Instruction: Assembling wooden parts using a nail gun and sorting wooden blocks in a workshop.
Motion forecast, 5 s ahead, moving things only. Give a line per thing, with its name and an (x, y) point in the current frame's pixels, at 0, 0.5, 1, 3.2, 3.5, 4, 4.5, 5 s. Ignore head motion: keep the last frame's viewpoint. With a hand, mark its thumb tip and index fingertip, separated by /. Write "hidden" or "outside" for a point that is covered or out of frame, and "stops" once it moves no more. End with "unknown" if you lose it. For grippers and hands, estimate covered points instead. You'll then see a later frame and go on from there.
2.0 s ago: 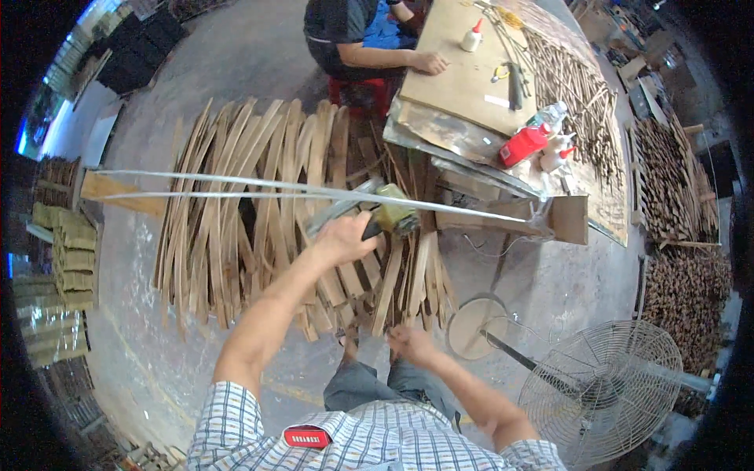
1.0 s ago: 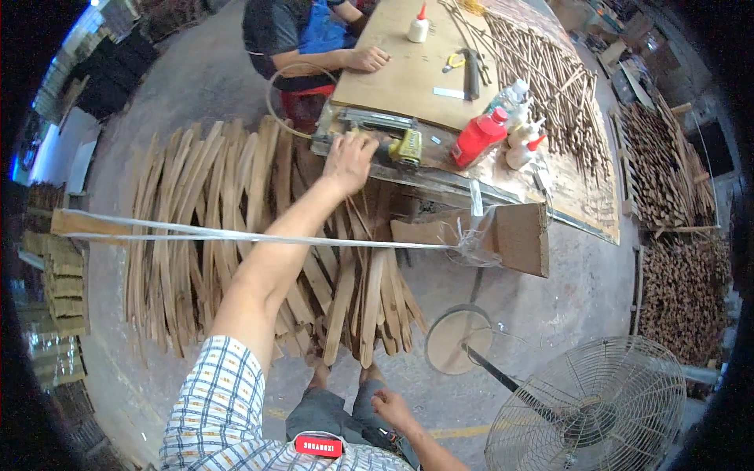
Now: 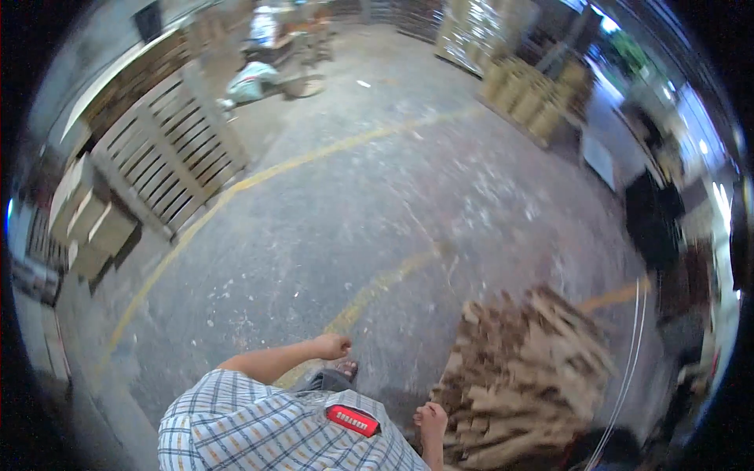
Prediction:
wooden stool: (316, 42) (316, 42) (316, 42) (308, 27) (308, 30) (304, 23) hidden hidden
left hand: (346, 354)/(347, 348) (302, 255)/(304, 250) (272, 313)/(271, 311) (320, 42)/(318, 45) (314, 46)/(312, 49) (310, 40)/(308, 42) (295, 48)/(293, 52) (283, 31)/(281, 32)
right hand: (426, 409)/(424, 405) (399, 315)/(400, 315) (359, 159)/(360, 161) (347, 23)/(347, 24) (349, 17)/(349, 19) (315, 7)/(313, 9) (297, 13)/(296, 12) (292, 15)/(291, 14)

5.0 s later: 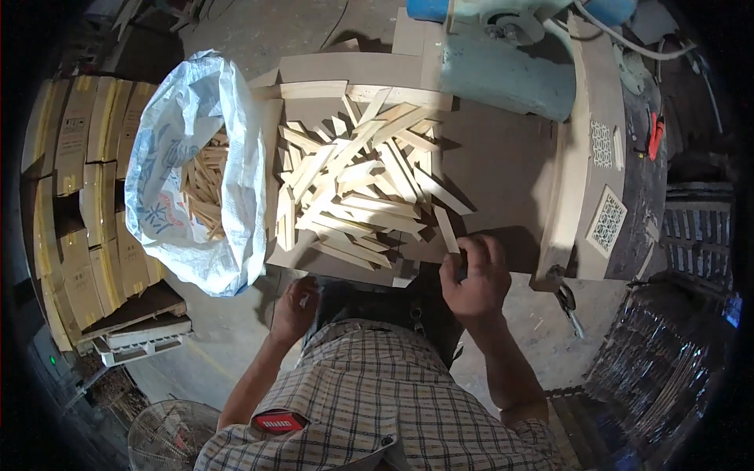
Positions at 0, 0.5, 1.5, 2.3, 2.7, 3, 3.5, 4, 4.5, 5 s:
small angled wooden slat: (447, 231) (520, 199) (484, 211) (482, 188) (488, 185) (477, 190) (484, 201) (490, 226) (552, 168) hidden
left hand: (315, 295)/(313, 285) (394, 300)/(405, 289) (458, 195)/(468, 181) (397, 260)/(408, 236) (396, 273)/(413, 253) (422, 271)/(439, 247) (433, 221)/(469, 194) (463, 196)/(481, 183) (405, 135)/(392, 92) (390, 125)/(395, 113)
right hand: (455, 256)/(467, 238) (518, 212)/(524, 202) (476, 214)/(487, 198) (479, 200)/(480, 188) (485, 198)/(488, 187) (483, 197)/(485, 188) (497, 201)/(493, 188) (486, 229)/(495, 216) (546, 180)/(550, 177) (500, 148)/(508, 134)

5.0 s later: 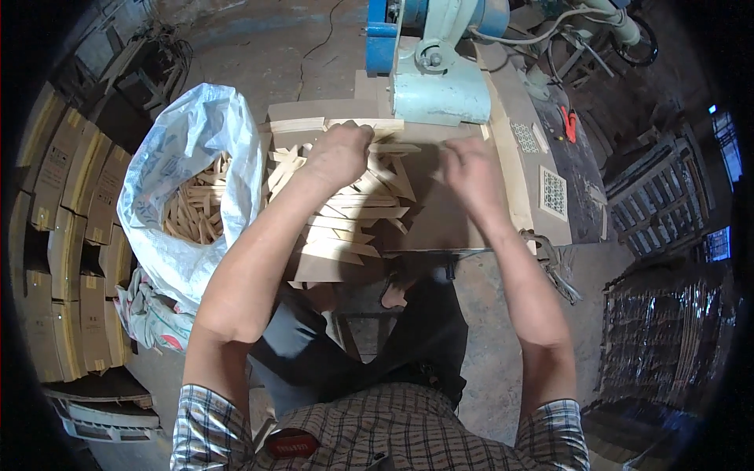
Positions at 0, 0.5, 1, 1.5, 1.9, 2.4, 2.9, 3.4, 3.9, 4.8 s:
small angled wooden slat: hidden (448, 175) (464, 173) (477, 163) (486, 131) hidden hidden hidden hidden hidden
small angled wooden slat: hidden hidden (408, 147) (429, 169) (434, 160) (463, 174) (482, 162) (486, 132) hidden hidden
small angled wooden slat: hidden hidden hidden hidden hidden hidden (405, 149) (421, 164) (452, 182) (479, 168)
small angled wooden slat: hidden hidden hidden hidden hidden hidden hidden hidden (415, 140) (421, 158)
left hand: (361, 149)/(363, 143) (374, 148)/(376, 142) (373, 153)/(377, 144) (398, 159)/(402, 153) (411, 158)/(409, 150) (392, 140)/(393, 120) (391, 153)/(392, 143) (406, 172)/(412, 152) (409, 151)/(406, 139) (414, 161)/(410, 152)
right hand: (447, 153)/(451, 145) (450, 199)/(456, 189) (474, 187)/(475, 177) (480, 186)/(482, 180) (489, 145)/(490, 144) (479, 194)/(474, 187) (488, 183)/(485, 179) (448, 160)/(451, 150) (471, 191)/(476, 184) (490, 185)/(489, 180)

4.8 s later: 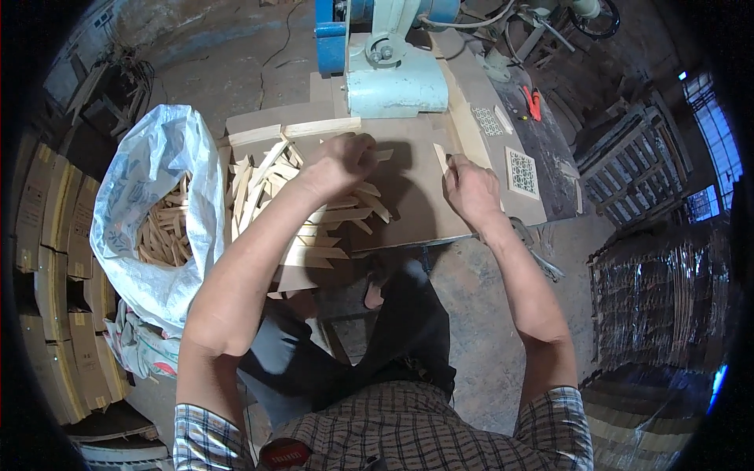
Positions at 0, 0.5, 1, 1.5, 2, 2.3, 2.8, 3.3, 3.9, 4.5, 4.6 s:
small angled wooden slat: (442, 159) (450, 152) (446, 120) hidden hidden hidden hidden hidden hidden hidden hidden
small angled wooden slat: (382, 155) (380, 159) (386, 156) (409, 175) (452, 150) (445, 121) hidden hidden hidden hidden hidden
small angled wooden slat: hidden hidden hidden hidden hidden (371, 160) (404, 173) (442, 152) (441, 154) (443, 122) (445, 121)
left hand: (374, 160)/(370, 151) (370, 162)/(371, 153) (370, 161)/(374, 150) (370, 159)/(377, 139) (342, 163)/(346, 154) (361, 156)/(362, 151) (386, 167)/(395, 150) (364, 182)/(368, 174) (371, 173)/(377, 163) stops
right hand: (454, 174)/(454, 169) (455, 173)/(455, 166) (446, 128)/(450, 125) (424, 184)/(422, 175) (453, 173)/(454, 169) (446, 131)/(457, 128) (411, 180)/(411, 169) (454, 177)/(451, 169) (455, 173)/(455, 169) (443, 134)/(447, 133) (425, 154)/(425, 146)

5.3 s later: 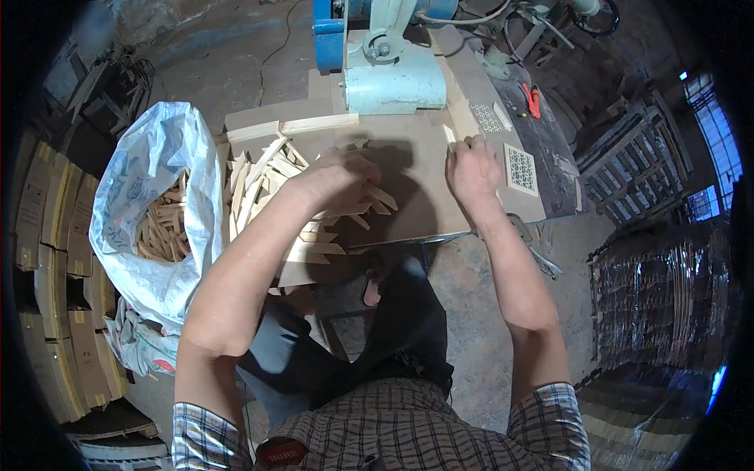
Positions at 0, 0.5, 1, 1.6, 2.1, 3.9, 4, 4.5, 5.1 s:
small angled wooden slat: (449, 135) (443, 113) hidden hidden hidden hidden hidden hidden hidden
small angled wooden slat: hidden (394, 159) (452, 147) (441, 113) hidden hidden hidden hidden hidden
small angled wooden slat: hidden hidden hidden (368, 157) (421, 164) hidden hidden hidden hidden
small angled wooden slat: hidden hidden hidden hidden (379, 175) (398, 171) (402, 172) (454, 151) (442, 115)
left hand: (365, 195)/(371, 181) (385, 163)/(389, 156) (356, 152)/(355, 144) (366, 159)/(364, 149) (373, 173)/(374, 154) (395, 172)/(405, 154) (394, 174)/(404, 154) (383, 196)/(382, 189) (385, 181)/(394, 168)
right hand: (455, 153)/(459, 153) (404, 169)/(407, 157) (457, 164)/(460, 160) (406, 160)/(405, 146) (439, 168)/(438, 162) (411, 181)/(411, 168) (414, 182)/(415, 171) (457, 172)/(457, 169) (405, 174)/(405, 162)

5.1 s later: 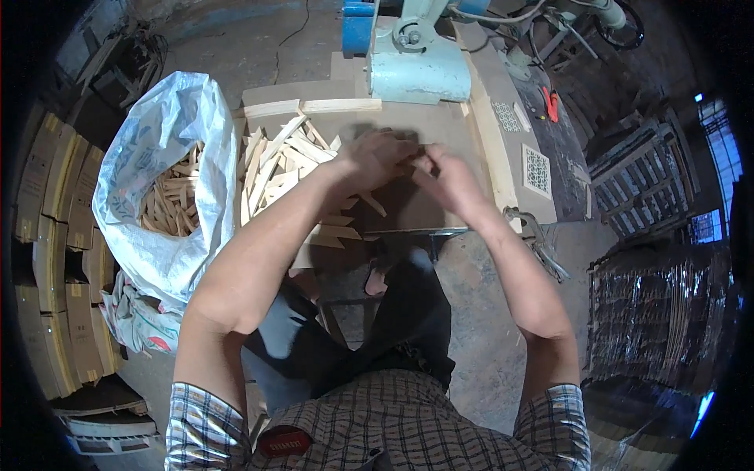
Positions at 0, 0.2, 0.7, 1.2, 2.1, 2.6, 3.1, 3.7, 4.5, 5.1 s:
small angled wooden slat: (415, 162) (422, 167) (448, 165) (469, 107) hidden hidden hidden hidden hidden hidden
small angled wooden slat: hidden hidden (416, 144) (407, 154) (462, 144) (465, 108) hidden hidden hidden hidden
small angled wooden slat: hidden hidden hidden hidden hidden hidden (407, 152) (467, 119) hidden hidden
small angled wooden slat: hidden hidden hidden hidden hidden hidden hidden (368, 144) (451, 148) (467, 115)
small angled wooden slat: hidden hidden hidden hidden hidden hidden hidden hidden (375, 160) (375, 136)
left hand: (402, 169)/(411, 158) (402, 161)/(409, 147) (411, 146)/(408, 139) (399, 153)/(405, 138) (338, 116)/(337, 99) (330, 112)/(334, 106) (400, 109)/(401, 99) (344, 139)/(354, 135) (376, 171)/(370, 141) (377, 152)/(376, 133)
right hand: (423, 165)/(424, 152) (440, 166)/(438, 158) (460, 178)/(460, 172) (468, 117)/(473, 116) (473, 162)/(475, 159) (467, 118)/(472, 118) (412, 164)/(414, 156) (472, 133)/(474, 135) (460, 163)/(463, 151) (471, 131)/(476, 131)

